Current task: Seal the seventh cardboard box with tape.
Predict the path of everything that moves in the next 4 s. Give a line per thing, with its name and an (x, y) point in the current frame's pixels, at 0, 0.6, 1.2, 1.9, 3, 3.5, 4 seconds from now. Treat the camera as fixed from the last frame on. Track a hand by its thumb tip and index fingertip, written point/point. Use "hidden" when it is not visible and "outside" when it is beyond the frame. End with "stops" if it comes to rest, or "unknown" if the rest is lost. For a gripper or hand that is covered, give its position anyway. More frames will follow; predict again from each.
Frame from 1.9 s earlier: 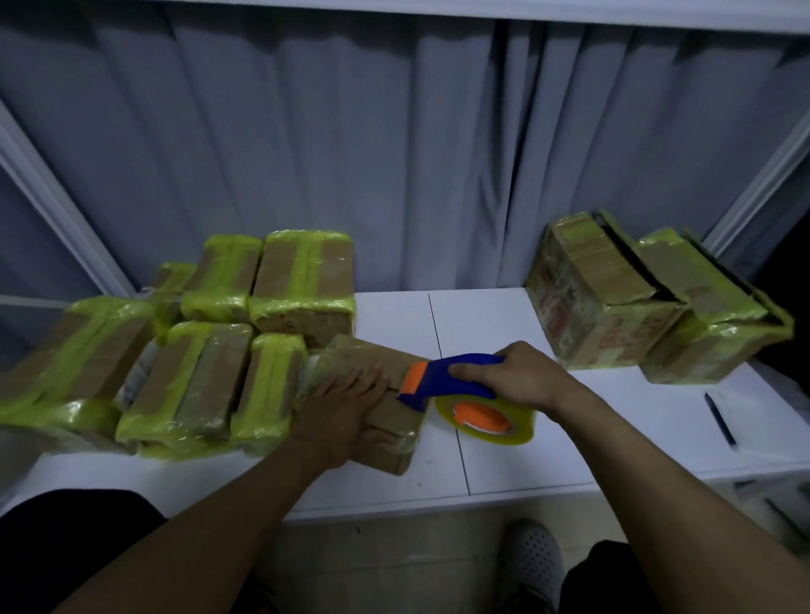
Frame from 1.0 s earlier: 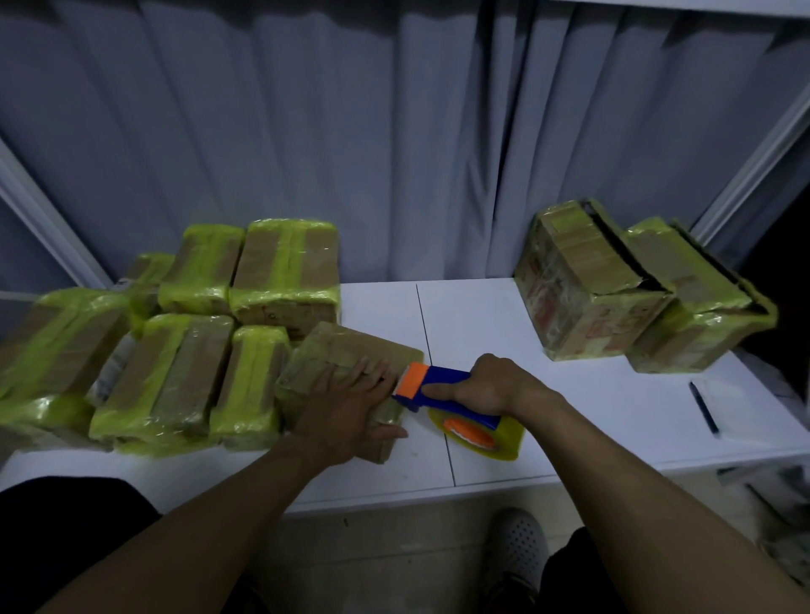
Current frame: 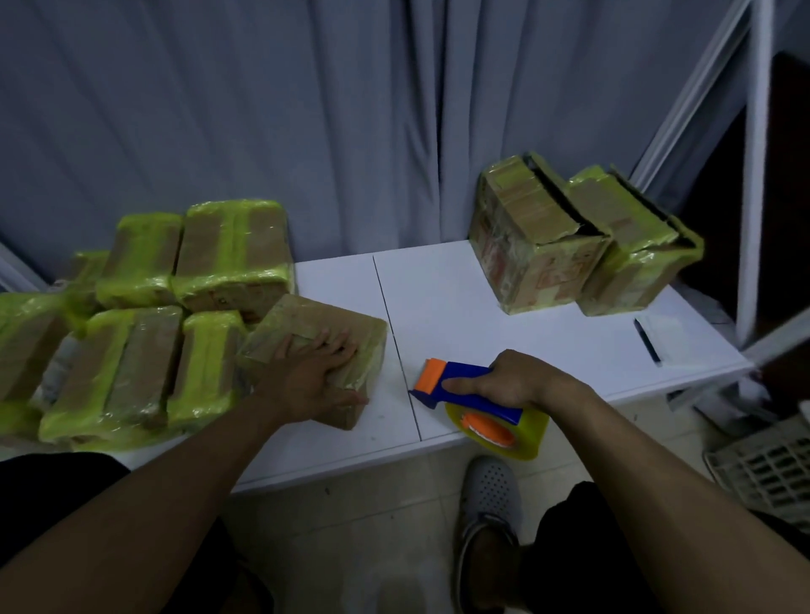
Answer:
blue and orange tape dispenser: (476, 399) (426, 397) (424, 398) (449, 404) (360, 475) (355, 475) (353, 471)
small brown cardboard box: (314, 357) (314, 356) (314, 354) (330, 363) stops
left hand: (359, 392)/(355, 340) (374, 373)/(356, 343) (375, 372)/(356, 340) (331, 420)/(337, 383) (283, 437)/(295, 428) (278, 447)/(287, 432) (277, 434)/(284, 428)
right hand: (443, 382)/(485, 392) (395, 388)/(436, 393) (395, 392)/(435, 385) (423, 382)/(459, 409) (342, 476)/(379, 479) (339, 475)/(372, 479) (338, 471)/(367, 475)

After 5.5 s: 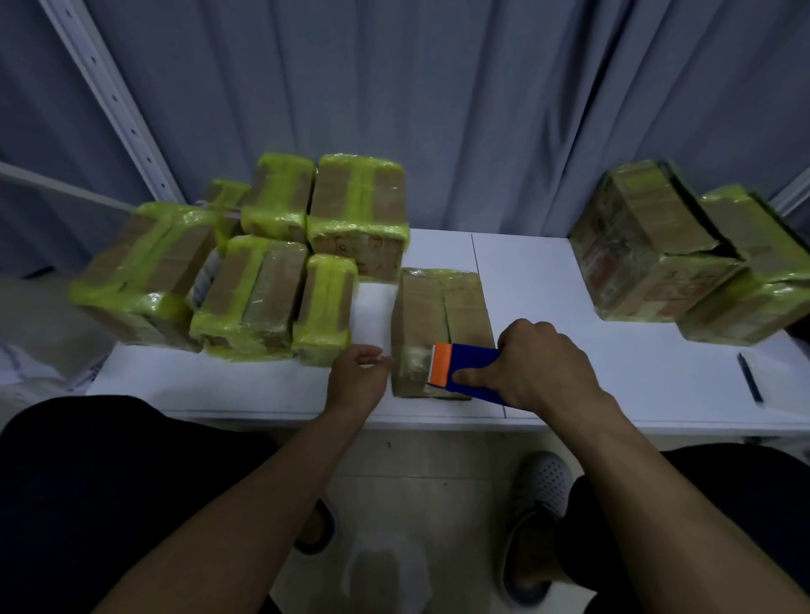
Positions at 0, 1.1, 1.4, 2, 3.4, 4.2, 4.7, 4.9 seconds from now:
blue and orange tape dispenser: (481, 373) (492, 376) (490, 379) (518, 382) (528, 392) (555, 409) (533, 405) (531, 403)
left hand: (391, 355)/(384, 352) (418, 374)/(420, 355) (410, 371)/(421, 355) (410, 372)/(433, 352) (424, 375)/(438, 360) (447, 370)/(444, 360) (422, 385)/(455, 364) (451, 387)/(462, 370)
right hand: (453, 376)/(504, 352) (458, 378)/(508, 365) (462, 381)/(509, 371) (488, 391)/(537, 371) (498, 395)/(544, 381) (524, 403)/(571, 408) (509, 402)/(552, 399) (507, 402)/(549, 398)

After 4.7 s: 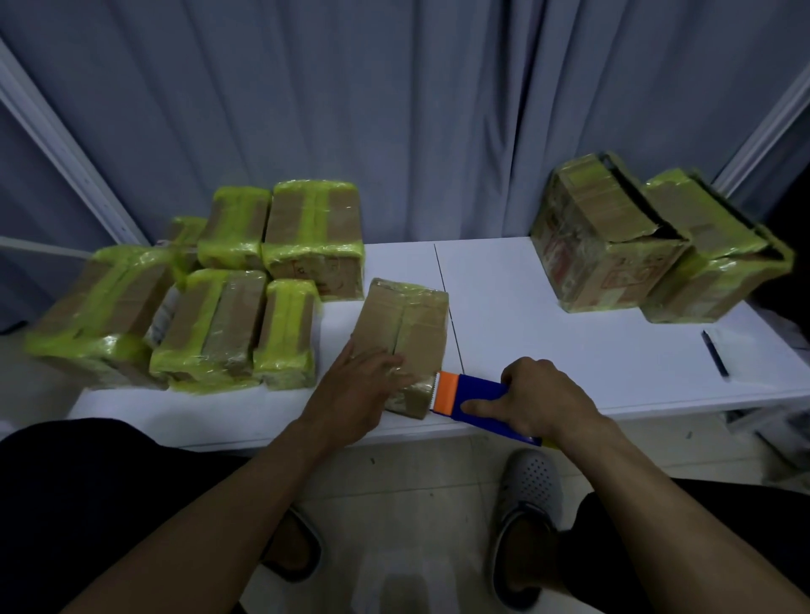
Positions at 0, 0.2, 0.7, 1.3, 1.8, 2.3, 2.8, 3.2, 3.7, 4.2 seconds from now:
blue and orange tape dispenser: (486, 405) (484, 404) (482, 412) (523, 433) (476, 418) (458, 411) (481, 408) (499, 395) (513, 390) (498, 404)
small brown cardboard box: (399, 344) (396, 343) (394, 340) (394, 339) (397, 333) (390, 332) (386, 330) (418, 348) (414, 346) (422, 339)
left hand: (382, 397)/(411, 373) (408, 396)/(418, 378) (395, 386)/(415, 377) (405, 397)/(397, 387) (418, 410)/(400, 388) (418, 398)/(401, 387) (419, 403)/(388, 348) (370, 378)/(392, 341) (451, 409)/(428, 351) (389, 395)/(416, 352)
right hand: (461, 405)/(505, 397) (459, 406)/(503, 397) (457, 410)/(503, 414) (495, 430)/(541, 433) (451, 413)/(493, 414) (439, 404)/(482, 409) (459, 396)/(505, 412) (484, 380)/(529, 412) (500, 380)/(537, 403) (490, 394)/(519, 416)

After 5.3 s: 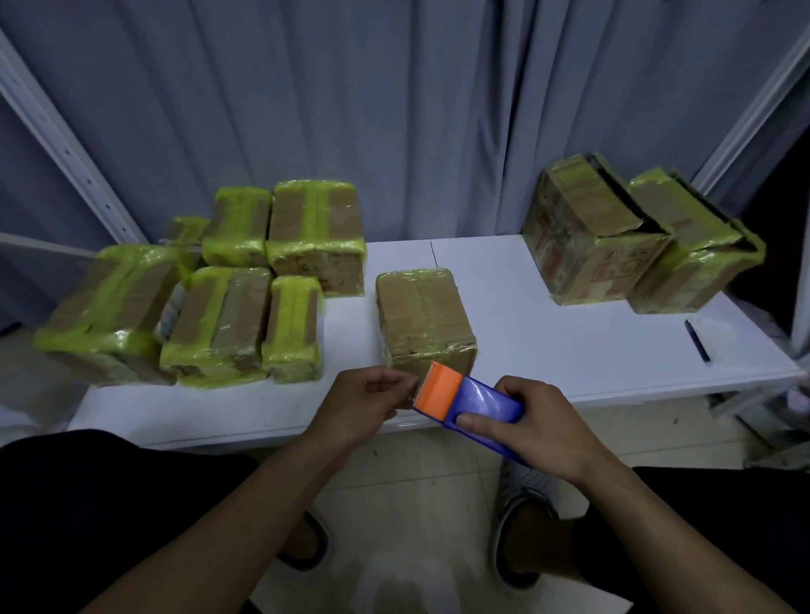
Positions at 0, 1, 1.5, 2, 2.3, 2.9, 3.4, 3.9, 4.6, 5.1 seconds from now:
blue and orange tape dispenser: (476, 410) (448, 361) (440, 349) (441, 350) (441, 349) (469, 344) (477, 347) (516, 344) (494, 338) (490, 340)
small brown cardboard box: (425, 323) (425, 323) (425, 323) (425, 323) (413, 322) (420, 316) (428, 319) (418, 325) (410, 325) (407, 323)
left hand: (413, 382)/(418, 381) (365, 352)/(351, 355) (385, 354)/(390, 356) (390, 352)/(400, 342) (382, 356)/(365, 321) (409, 357)/(408, 339) (411, 368)/(417, 345) (394, 354)/(401, 341) (387, 358)/(400, 345) (402, 377)/(413, 348)
right hand: (457, 419)/(498, 419) (420, 373)/(471, 345) (416, 362)/(462, 325) (414, 364)/(461, 327) (415, 362)/(459, 339) (449, 351)/(468, 329) (458, 352)/(474, 331) (498, 355)/(524, 332) (472, 350)/(499, 326) (468, 347)/(491, 323)

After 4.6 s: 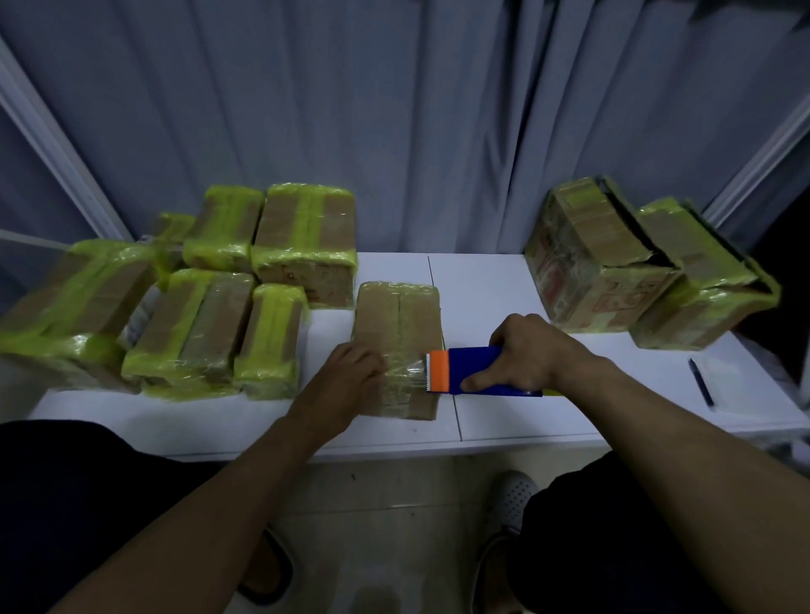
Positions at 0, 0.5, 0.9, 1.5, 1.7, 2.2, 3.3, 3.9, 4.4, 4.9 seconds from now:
blue and orange tape dispenser: (485, 372) (481, 374) (494, 381) (485, 384) (483, 387) (516, 409) (471, 400) (462, 396) (466, 384) (439, 347)
small brown cardboard box: (396, 348) (394, 345) (389, 350) (389, 350) (388, 350) (385, 351) (386, 348) (379, 347) (363, 364) (343, 334)
left hand: (368, 384)/(383, 371) (383, 405)/(397, 375) (377, 377)/(379, 372) (406, 394)/(406, 384) (412, 393)/(405, 390) (399, 390)/(405, 385) (416, 398)/(416, 389) (413, 383)/(417, 374) (369, 390)/(367, 372) (351, 374)/(357, 336)
right hand: (460, 385)/(492, 358) (455, 381)/(484, 354) (469, 389)/(496, 365) (456, 393)/(488, 371) (457, 394)/(485, 373) (487, 405)/(526, 407) (436, 403)/(475, 388) (431, 397)/(474, 386) (435, 373)/(475, 374) (415, 333)/(452, 338)

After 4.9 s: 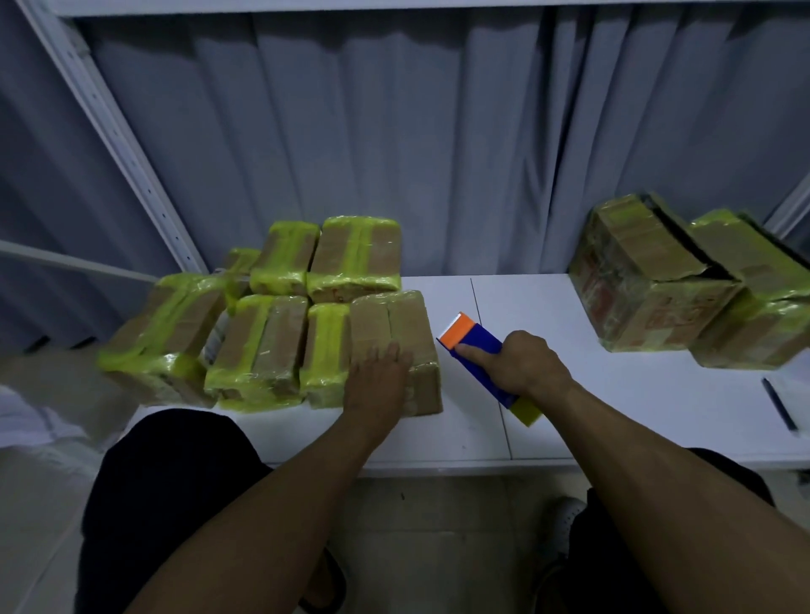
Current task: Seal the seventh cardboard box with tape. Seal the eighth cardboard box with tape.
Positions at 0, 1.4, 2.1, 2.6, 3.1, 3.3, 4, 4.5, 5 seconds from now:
blue and orange tape dispenser: (487, 362) (753, 283) (756, 273) (725, 280) (713, 284) (704, 274) (640, 267) (612, 270) (591, 296)
small brown cardboard box: (394, 352) (387, 322) stops
large cardboard box with red print: (649, 275) (668, 260) (647, 278) (631, 348) (621, 346) (616, 342) (570, 341) (564, 348) (564, 381)
left hand: (403, 389)/(407, 353) (666, 270)/(656, 258) (623, 270)/(609, 282) (620, 345)/(589, 336) (605, 355)/(629, 305) (620, 356)/(618, 309) (548, 343)/(561, 293) (535, 369)/(538, 305) (517, 393)/(521, 329)
right hand: (463, 348)/(499, 354) (747, 253)/(758, 292) (759, 238)/(750, 282) (734, 237)/(723, 283) (717, 248)/(715, 296) (703, 241)/(705, 292) (640, 234)/(645, 276) (611, 236)/(619, 278) (586, 258)/(606, 292)

